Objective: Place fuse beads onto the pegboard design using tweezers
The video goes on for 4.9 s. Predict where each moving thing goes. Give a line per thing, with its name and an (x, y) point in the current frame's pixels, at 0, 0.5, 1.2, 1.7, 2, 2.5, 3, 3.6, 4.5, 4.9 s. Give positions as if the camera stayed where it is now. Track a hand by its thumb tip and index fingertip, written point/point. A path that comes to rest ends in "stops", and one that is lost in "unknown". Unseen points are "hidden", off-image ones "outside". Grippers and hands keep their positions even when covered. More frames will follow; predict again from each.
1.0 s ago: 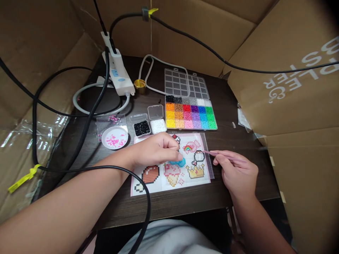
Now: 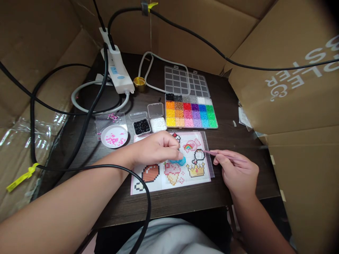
pink tweezers: (226, 155) (225, 155) (226, 156) (226, 155) (228, 156) (235, 152) (233, 102) (194, 106) stops
right hand: (216, 153)/(214, 153) (217, 153)/(214, 153) (217, 153)/(214, 153) (217, 153)/(214, 152) (219, 154)/(219, 152) (232, 151)/(234, 148) (228, 96)/(225, 95) (186, 103)/(185, 102) stops

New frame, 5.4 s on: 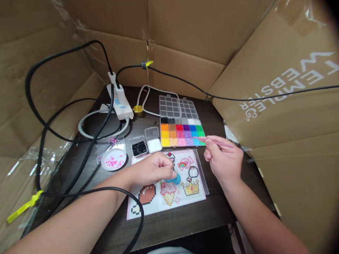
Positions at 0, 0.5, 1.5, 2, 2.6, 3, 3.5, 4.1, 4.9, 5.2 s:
pink tweezers: (213, 142) (219, 171) (217, 172) (218, 174) (218, 176) (218, 176) (219, 175) (217, 175) (191, 126) (185, 128)
right hand: (206, 139)/(205, 138) (213, 168)/(210, 167) (209, 169)/(206, 167) (208, 174)/(206, 169) (209, 175)/(207, 170) (208, 175)/(205, 170) (210, 173)/(207, 169) (210, 172)/(207, 168) (184, 122)/(185, 124) (178, 124)/(178, 125)

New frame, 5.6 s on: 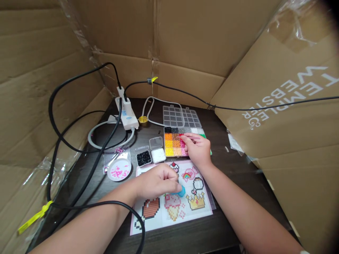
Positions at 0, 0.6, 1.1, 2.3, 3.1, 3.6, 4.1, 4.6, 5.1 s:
pink tweezers: (189, 138) (188, 138) (188, 138) (188, 138) (188, 138) (188, 138) (188, 138) (208, 142) (227, 182)
right hand: (182, 136)/(182, 136) (180, 136)/(181, 137) (180, 136)/(181, 137) (181, 135)/(182, 136) (182, 136)/(182, 136) (181, 135)/(181, 137) (182, 135)/(182, 136) (201, 139)/(201, 139) (220, 181)/(217, 178)

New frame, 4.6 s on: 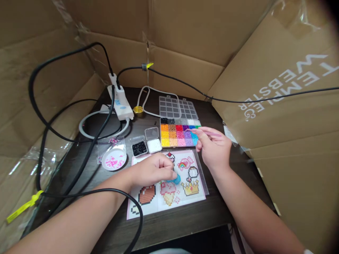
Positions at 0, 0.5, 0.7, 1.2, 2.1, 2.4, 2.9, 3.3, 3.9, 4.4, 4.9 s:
pink tweezers: (203, 133) (220, 171) (219, 172) (217, 172) (218, 172) (219, 174) (219, 174) (225, 169) (226, 168) (225, 168) (231, 145)
right hand: (196, 129)/(196, 129) (213, 169)/(210, 167) (211, 170)/(208, 167) (209, 170)/(205, 168) (211, 170)/(207, 168) (212, 171)/(209, 170) (212, 171)/(211, 170) (228, 168)/(225, 163) (234, 167)/(231, 167) (232, 172)/(231, 171) (221, 144)/(223, 141)

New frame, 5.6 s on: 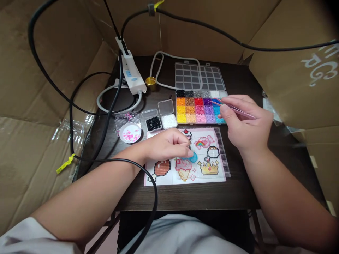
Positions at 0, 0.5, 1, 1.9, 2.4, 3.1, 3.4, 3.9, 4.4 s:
pink tweezers: (233, 109) (226, 113) (229, 109) (232, 99) (192, 114) (188, 118) stops
right hand: (219, 107)/(220, 100) (213, 113)/(215, 107) (216, 109)/(216, 106) (222, 96)/(221, 97) (185, 115)/(182, 114) (179, 120)/(176, 119) stops

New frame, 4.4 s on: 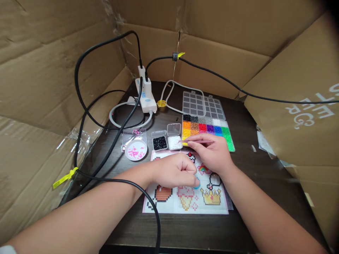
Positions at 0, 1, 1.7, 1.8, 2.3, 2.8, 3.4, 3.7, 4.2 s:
pink tweezers: (196, 142) (196, 143) (197, 143) (196, 143) (210, 139) (266, 182) (253, 192) (256, 189) (251, 190)
left hand: (199, 186)/(178, 177) (199, 186)/(179, 177) (200, 187)/(179, 177) (200, 187)/(179, 177) (203, 188)/(180, 178) (207, 186)/(180, 177) (206, 183)/(180, 174) stops
right hand: (188, 142)/(186, 141) (189, 143)/(187, 142) (189, 142)/(187, 142) (189, 142)/(187, 143) (198, 138)/(198, 136) (248, 177)/(253, 179) (240, 186)/(239, 185) (244, 184)/(243, 181) (240, 184)/(238, 181)

